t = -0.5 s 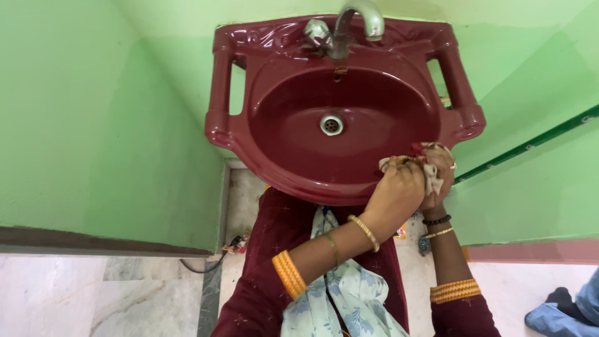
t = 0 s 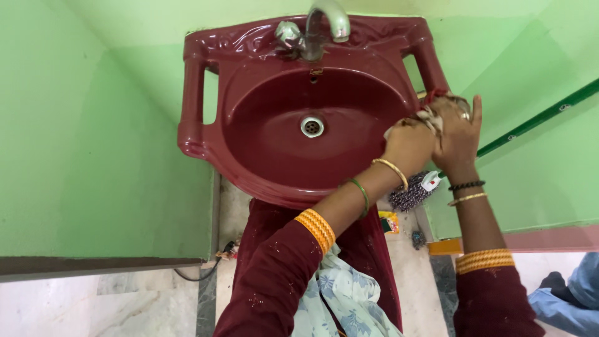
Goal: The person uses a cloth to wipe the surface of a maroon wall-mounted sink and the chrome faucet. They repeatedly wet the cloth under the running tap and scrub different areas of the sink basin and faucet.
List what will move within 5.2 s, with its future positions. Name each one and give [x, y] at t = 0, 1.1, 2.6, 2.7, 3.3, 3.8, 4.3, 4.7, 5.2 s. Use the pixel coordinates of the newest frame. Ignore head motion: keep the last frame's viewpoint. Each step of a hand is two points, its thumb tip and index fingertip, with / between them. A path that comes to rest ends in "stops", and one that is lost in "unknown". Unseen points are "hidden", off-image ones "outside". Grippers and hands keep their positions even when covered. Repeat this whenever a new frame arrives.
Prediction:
beige and red cloth: [429, 116] [418, 127] [410, 124] [407, 114] [378, 66] [367, 61] stops
left hand: [419, 141]/[417, 136] [414, 159]/[410, 158] [411, 155]/[401, 127] [410, 145]/[399, 114] [373, 98]/[366, 57] [363, 98]/[351, 57] [346, 80]/[340, 55] [348, 77]/[341, 55] [354, 73]/[346, 54]
right hand: [428, 122]/[429, 105] [423, 128]/[429, 113] [414, 131]/[405, 108] [413, 119]/[403, 99] [375, 69]/[385, 48] [361, 67]/[365, 37] [352, 70]/[370, 41] [355, 80]/[358, 63] [357, 73]/[364, 51]

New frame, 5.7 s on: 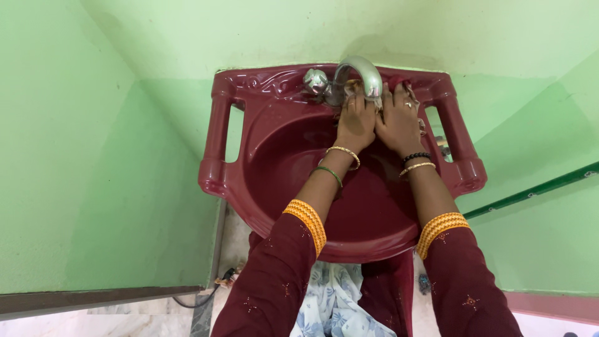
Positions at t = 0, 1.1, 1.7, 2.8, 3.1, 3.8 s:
left hand: [371, 119]/[368, 94] [370, 125]/[366, 98] [369, 127]/[366, 97] [370, 126]/[367, 96] [372, 130]/[369, 94] [379, 129]/[376, 95]
right hand: [377, 112]/[388, 85] [374, 106]/[386, 76] [375, 106]/[387, 78] [376, 110]/[374, 93] [375, 110]/[380, 85] [384, 101]/[411, 89]

